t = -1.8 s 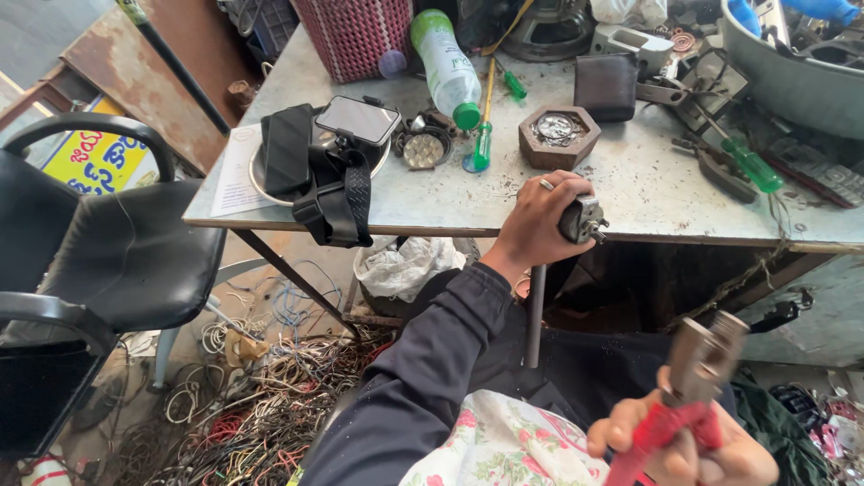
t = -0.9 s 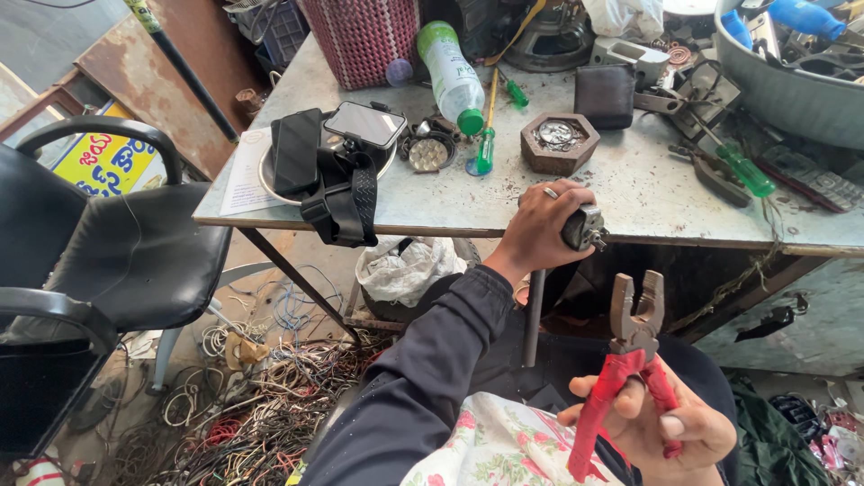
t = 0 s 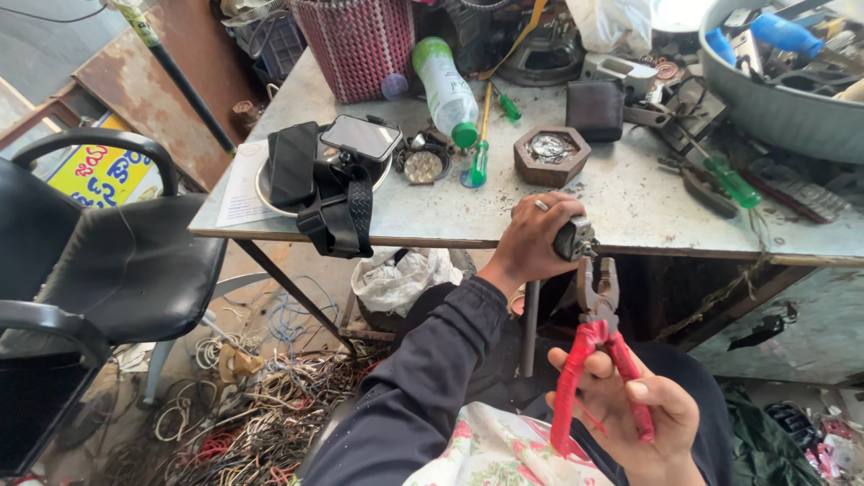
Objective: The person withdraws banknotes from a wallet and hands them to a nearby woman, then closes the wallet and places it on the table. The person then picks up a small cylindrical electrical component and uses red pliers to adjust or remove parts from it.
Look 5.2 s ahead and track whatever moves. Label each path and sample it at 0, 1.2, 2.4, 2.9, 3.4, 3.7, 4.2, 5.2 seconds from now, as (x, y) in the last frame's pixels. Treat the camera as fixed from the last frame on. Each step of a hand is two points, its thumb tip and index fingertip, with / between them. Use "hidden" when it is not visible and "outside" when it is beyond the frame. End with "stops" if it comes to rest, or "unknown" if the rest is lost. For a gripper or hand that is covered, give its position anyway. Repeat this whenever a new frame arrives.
red-handled pliers: (598, 328) (565, 292) (570, 287) (568, 286) (561, 289) (565, 295) (592, 302) (561, 309)
left hand: (587, 257)/(581, 211) (582, 257)/(580, 212) (578, 244)/(577, 211) (569, 247)/(568, 213) (578, 257)/(570, 213) (579, 250)/(570, 214) (577, 252)/(567, 214) (573, 254)/(569, 214)
right hand: (644, 388)/(603, 349) (623, 377)/(568, 312) (619, 383)/(568, 303) (614, 386)/(575, 298) (598, 400)/(556, 292) (588, 405)/(553, 293) (573, 398)/(573, 329) (605, 390)/(521, 320)

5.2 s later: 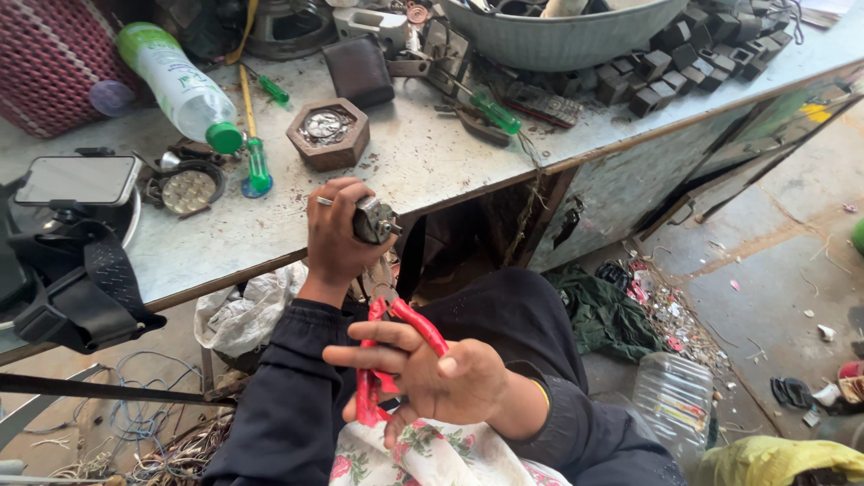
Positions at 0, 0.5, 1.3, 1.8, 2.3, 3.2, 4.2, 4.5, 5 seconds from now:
small cylindrical electrical component: (374, 220) (380, 217) (380, 216) (381, 216) (380, 216) (376, 218) (383, 214) (384, 215) (391, 212)
right hand: (445, 365)/(351, 329) (450, 378)/(371, 322) (407, 421)/(354, 359) (406, 406)/(357, 373) (401, 412)/(353, 376) (397, 425)/(350, 381) (403, 420)/(363, 370) (392, 425)/(357, 378) (394, 434)/(358, 385)

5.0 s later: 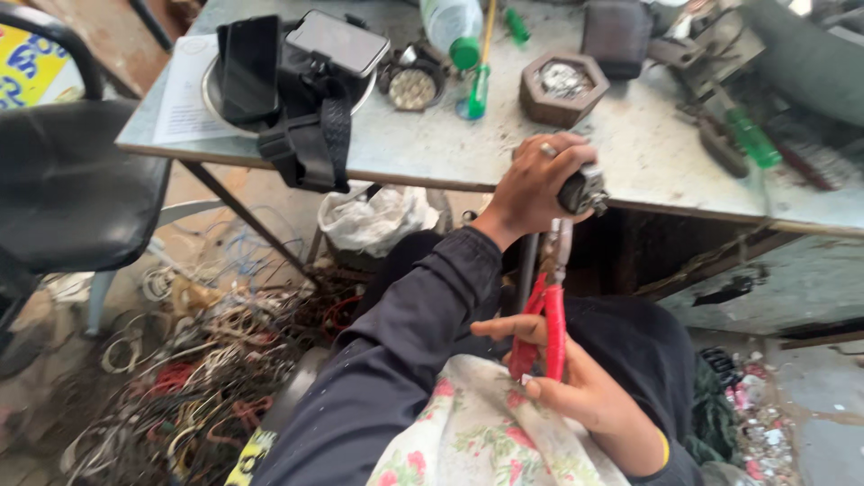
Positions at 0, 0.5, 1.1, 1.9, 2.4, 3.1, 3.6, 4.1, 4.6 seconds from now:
red-handled pliers: (553, 278) outside (632, 382) (606, 382) (598, 364) (625, 378) (609, 385) (649, 424) (642, 416)
small cylindrical electrical component: (581, 189) (560, 189) (557, 183) (566, 186) (570, 187) (574, 186) stops
right hand: (519, 390)/(487, 329) (687, 432)/(738, 421) outside/(621, 459) outside/(617, 478) outside/(622, 453) outside/(652, 471) outside/(633, 481) outside outside

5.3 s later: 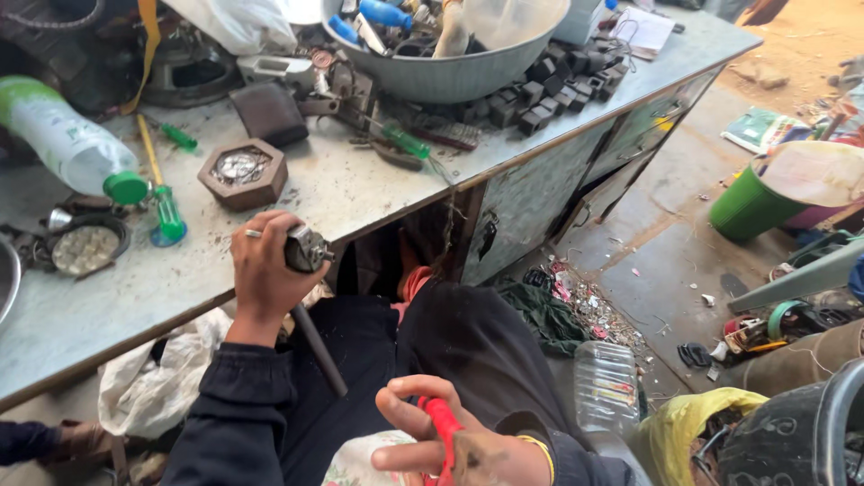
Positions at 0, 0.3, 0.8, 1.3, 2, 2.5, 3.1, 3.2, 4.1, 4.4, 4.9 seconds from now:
red-handled pliers: (456, 443) (424, 430) (383, 444) (506, 435) (410, 373) (344, 328) (334, 291) (339, 291) (356, 296) (364, 299) (371, 289)
small cylindrical electrical component: (305, 250) (310, 238) (299, 222) (292, 223) (289, 233) (308, 245) (308, 252) (308, 254) (308, 259) (316, 261) (320, 257)
left hand: (325, 256)/(298, 221) (324, 254)/(305, 213) (317, 242)/(293, 195) (309, 239)/(286, 194) (311, 247)/(284, 203) (324, 260)/(300, 217) (331, 264)/(302, 222) (331, 266)/(303, 224) (328, 269)/(306, 226) (333, 270)/(316, 231) (334, 269)/(318, 228)
right hand: outside/(387, 460) (388, 480)/(357, 451) (397, 475)/(359, 461) (413, 417)/(427, 414) (395, 477)/(360, 400) (425, 404)/(341, 359) (436, 329)/(342, 314) (436, 317)/(355, 318) (415, 306)/(346, 312) (413, 316)/(350, 318) (417, 314)/(370, 308)

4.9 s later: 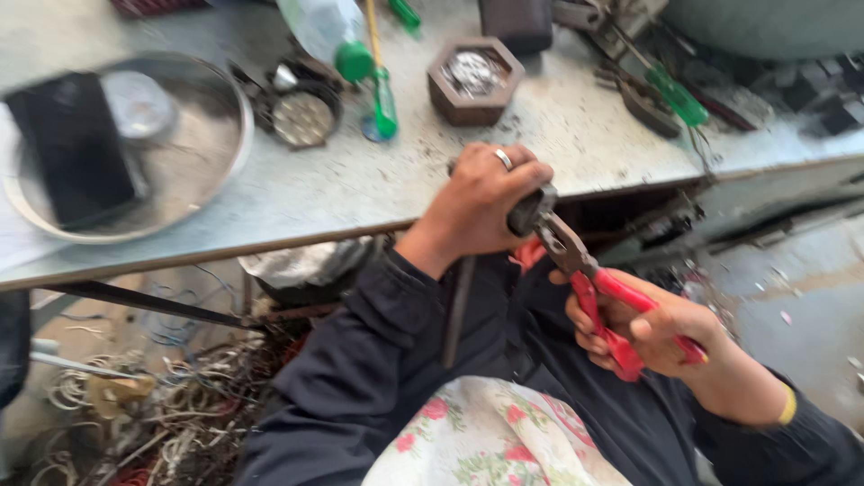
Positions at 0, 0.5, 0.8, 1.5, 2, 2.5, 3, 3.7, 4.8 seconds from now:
red-handled pliers: (582, 270) (568, 256) (583, 264) (607, 280) (636, 294) (612, 295) (604, 306) (609, 311) (606, 321)
small cylindrical electrical component: (531, 209) (531, 196) (527, 194) (523, 184) stops
left hand: (536, 227)/(546, 178) (537, 215)/(542, 163) (535, 214)/(539, 160) (530, 208)/(531, 149) stops
right hand: (648, 331)/(561, 285) (618, 297)/(552, 261) (611, 315)/(568, 264) (621, 335)/(602, 289) (645, 354)/(634, 303) (629, 353)/(618, 304) (620, 362)/(609, 312) (622, 362)/(615, 312) (621, 386)/(613, 324)

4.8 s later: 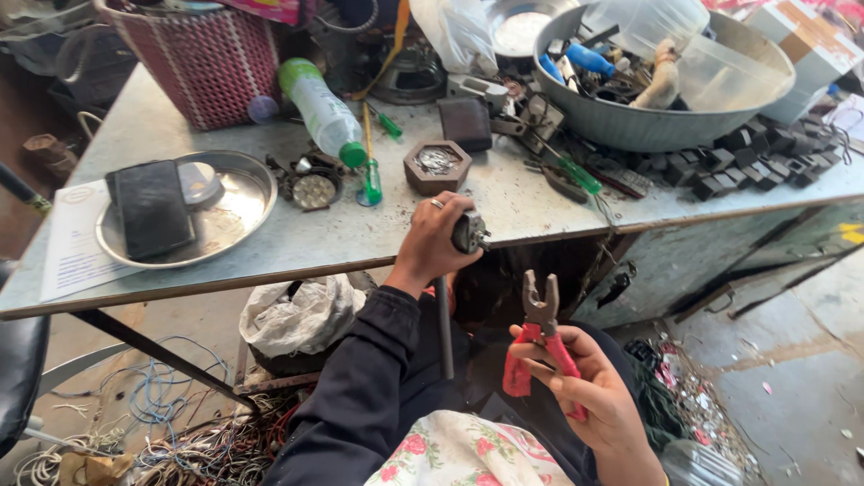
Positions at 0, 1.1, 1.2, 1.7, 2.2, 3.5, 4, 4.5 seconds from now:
red-handled pliers: (539, 329) (499, 307) (494, 300) (490, 283) (471, 292) (463, 266) (458, 256) (468, 260)
left hand: (479, 249)/(471, 207) (480, 254)/(470, 208) (482, 252)/(471, 207) (484, 245)/(469, 206) (483, 242)/(467, 206) (474, 226)/(462, 202) (477, 215)/(462, 190) (479, 217)/(465, 192)
right hand: (555, 382)/(545, 333) (523, 343)/(504, 312) (521, 334)/(502, 305) (504, 306)/(498, 279) (459, 315)/(473, 302) (446, 299)/(473, 277) (399, 330)/(474, 265) (455, 303)/(478, 260)

